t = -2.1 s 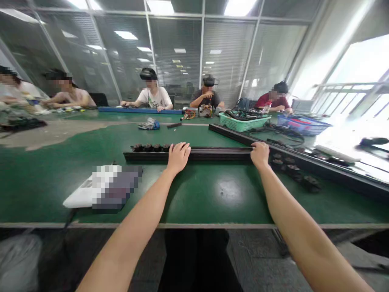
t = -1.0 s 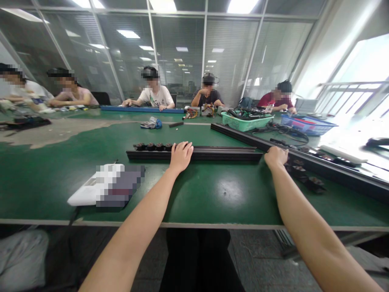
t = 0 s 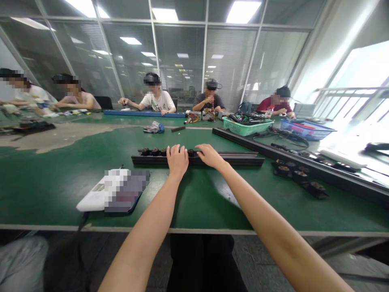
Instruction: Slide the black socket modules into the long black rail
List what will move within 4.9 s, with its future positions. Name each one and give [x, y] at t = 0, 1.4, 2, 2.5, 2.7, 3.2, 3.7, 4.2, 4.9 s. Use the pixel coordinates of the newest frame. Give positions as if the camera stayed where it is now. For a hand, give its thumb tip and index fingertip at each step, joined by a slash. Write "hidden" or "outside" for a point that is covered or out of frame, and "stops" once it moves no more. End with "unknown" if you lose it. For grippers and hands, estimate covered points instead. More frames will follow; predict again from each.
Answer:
black socket module: [192, 152] [192, 153] [195, 153] [197, 153] [197, 153] [197, 152] [199, 153] stops

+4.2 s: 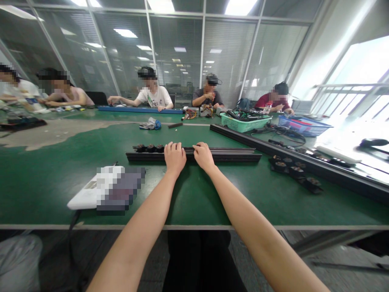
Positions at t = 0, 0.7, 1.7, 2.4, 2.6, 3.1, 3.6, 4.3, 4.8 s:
black socket module: [197, 149] [198, 149] [200, 149] [203, 149] [203, 149] [204, 149] stops
right hand: [197, 150]/[191, 148] [197, 149]/[192, 146] [199, 149]/[194, 147] [201, 149]/[196, 148] [202, 149]/[196, 148] [202, 149]/[197, 148] [204, 149]/[198, 148] [205, 150]/[200, 149] [207, 149]/[201, 148]

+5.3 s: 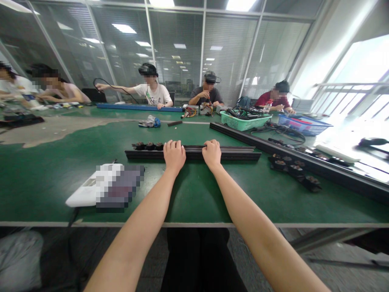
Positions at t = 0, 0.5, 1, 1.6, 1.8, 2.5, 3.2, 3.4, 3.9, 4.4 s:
black socket module: [207, 147] [209, 147] [211, 146] [213, 146] [213, 146] [217, 146] [219, 146] [219, 147] [222, 147] [225, 146]
right hand: [208, 147]/[202, 146] [210, 148]/[205, 146] [212, 147]/[207, 146] [213, 147]/[210, 145] [213, 147]/[210, 145] [217, 146]/[213, 146] [219, 146]/[215, 146] [220, 147]/[215, 146] [222, 148]/[219, 146] [223, 146]/[219, 146]

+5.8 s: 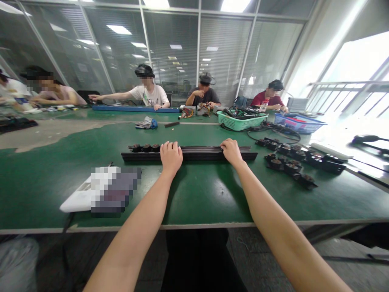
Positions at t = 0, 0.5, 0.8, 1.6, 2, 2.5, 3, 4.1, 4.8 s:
black socket module: [226, 148] [229, 147] [230, 148] [232, 147] [233, 147] [234, 147] [237, 148] [240, 148] [242, 148]
right hand: [224, 146]/[218, 148] [227, 147]/[221, 148] [228, 147]/[222, 148] [230, 147]/[225, 148] [231, 146]/[225, 146] [232, 147]/[227, 145] [234, 147]/[230, 146] [235, 147]/[233, 146] [237, 148]/[233, 146]

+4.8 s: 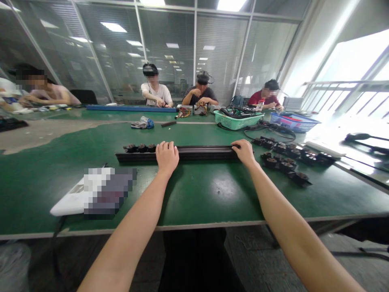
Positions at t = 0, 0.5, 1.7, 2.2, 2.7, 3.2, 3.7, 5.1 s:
black socket module: [238, 148] [240, 148] [243, 147] [243, 148] [245, 147] [246, 148] [249, 147] [254, 148]
right hand: [233, 147]/[230, 146] [235, 147]/[231, 146] [239, 146]/[236, 144] [240, 146]/[237, 143] [241, 146]/[238, 143] [243, 147]/[240, 143] [245, 147]/[242, 144] [251, 147]/[247, 143]

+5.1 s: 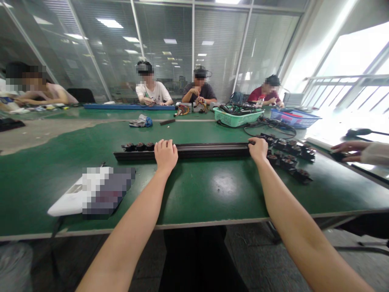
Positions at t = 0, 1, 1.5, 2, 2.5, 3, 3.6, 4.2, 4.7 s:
black socket module: [254, 144] [259, 146] [266, 148] [269, 147] hidden hidden hidden hidden hidden
left hand: [174, 146]/[174, 141] [174, 146]/[173, 141] [174, 146]/[173, 141] [173, 145]/[173, 140] [161, 144]/[164, 143] stops
right hand: [251, 144]/[247, 139] [255, 145]/[253, 140] [261, 150]/[258, 146] [256, 147]/[260, 144] [185, 147]/[181, 144] [167, 146]/[165, 146] [170, 147]/[166, 146] [173, 147]/[169, 145] [174, 147]/[171, 145]

